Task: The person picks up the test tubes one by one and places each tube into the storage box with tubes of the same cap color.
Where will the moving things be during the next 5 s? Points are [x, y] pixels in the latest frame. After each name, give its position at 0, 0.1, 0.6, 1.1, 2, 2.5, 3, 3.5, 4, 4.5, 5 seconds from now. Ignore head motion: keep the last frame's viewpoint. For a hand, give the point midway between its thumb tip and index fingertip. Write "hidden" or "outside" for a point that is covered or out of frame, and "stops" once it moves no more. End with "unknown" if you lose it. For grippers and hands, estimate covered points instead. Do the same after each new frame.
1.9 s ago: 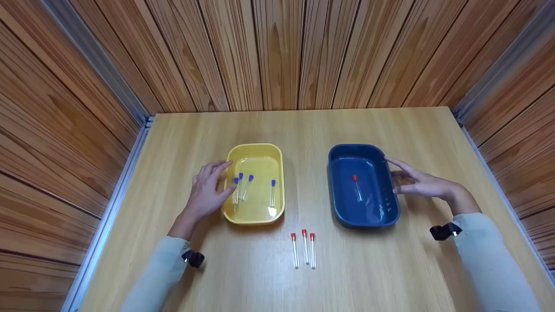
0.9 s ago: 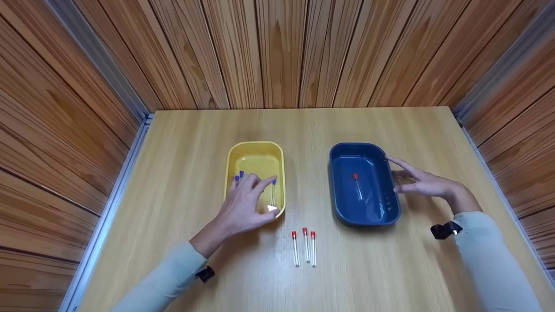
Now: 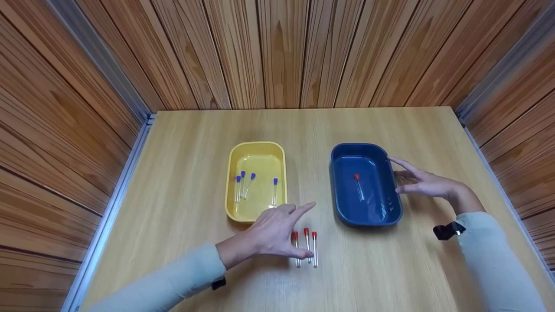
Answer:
red-capped test tube: [315, 249] [315, 249] [315, 249] [315, 249] [316, 250] [316, 250] [318, 246] [323, 237] [326, 218] [332, 206] [342, 195]
left hand: [320, 228] [322, 234] [323, 248] [321, 250] [321, 253] [320, 253] [323, 248] [329, 238] [333, 219] [338, 205] [349, 193]

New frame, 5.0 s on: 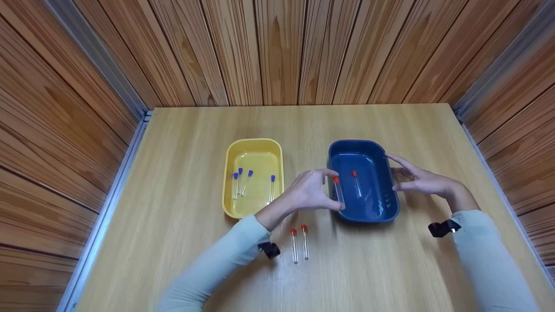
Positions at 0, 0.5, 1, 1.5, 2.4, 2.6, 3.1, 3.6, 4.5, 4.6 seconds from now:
red-capped test tube: [339, 192] [352, 183] [367, 182] [375, 176] [376, 173] [374, 175] [370, 181] [367, 182] [371, 182] [371, 182]
left hand: [346, 190] [358, 181] [374, 181] [382, 175] [383, 172] [381, 174] [377, 179] stops

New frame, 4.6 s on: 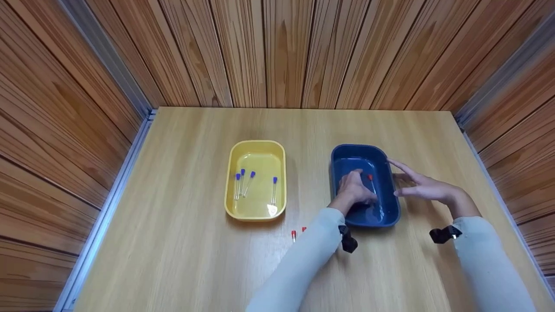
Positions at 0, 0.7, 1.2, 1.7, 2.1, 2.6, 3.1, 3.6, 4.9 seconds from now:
left hand: [375, 183] [380, 177] [378, 177] [376, 187] [367, 193] [347, 214] [323, 228] [315, 241] [313, 242]

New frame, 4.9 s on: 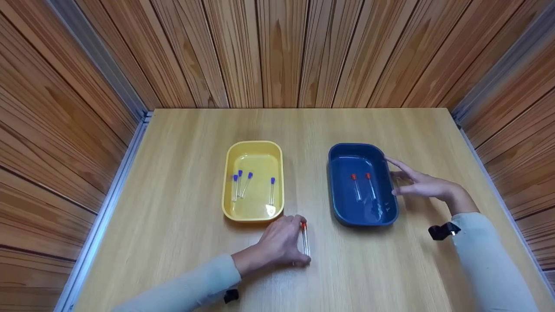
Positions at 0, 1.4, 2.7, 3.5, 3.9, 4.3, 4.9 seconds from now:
red-capped test tube: [306, 239] [329, 210] [364, 186] [371, 179] [373, 177] [370, 177] [368, 183]
left hand: [312, 242] [335, 209] [370, 184] [376, 177] [378, 176] [375, 175] [374, 181]

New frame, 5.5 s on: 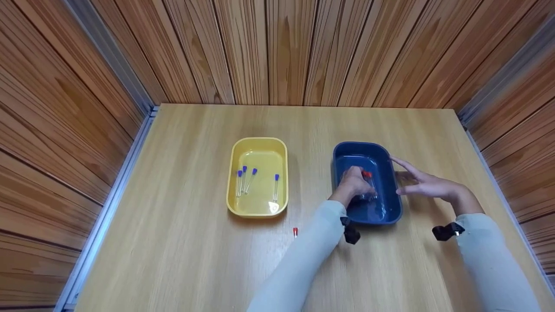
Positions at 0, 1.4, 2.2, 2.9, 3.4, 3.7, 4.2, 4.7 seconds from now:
left hand: [377, 186] [377, 173] [384, 177] [377, 191] [365, 198] [356, 200] [342, 208] [328, 229]

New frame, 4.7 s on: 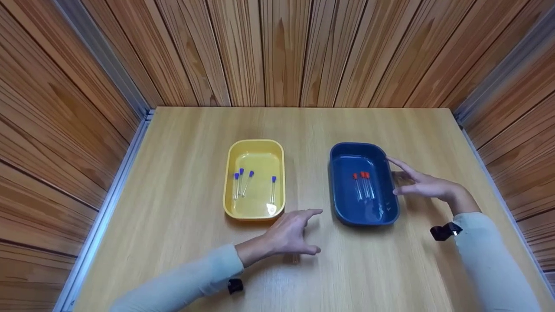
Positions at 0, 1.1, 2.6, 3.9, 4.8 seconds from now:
red-capped test tube: [295, 257] [295, 257] [306, 242] [340, 202] [375, 195]
left hand: [325, 231] [301, 248] [313, 243] [348, 202] [381, 193]

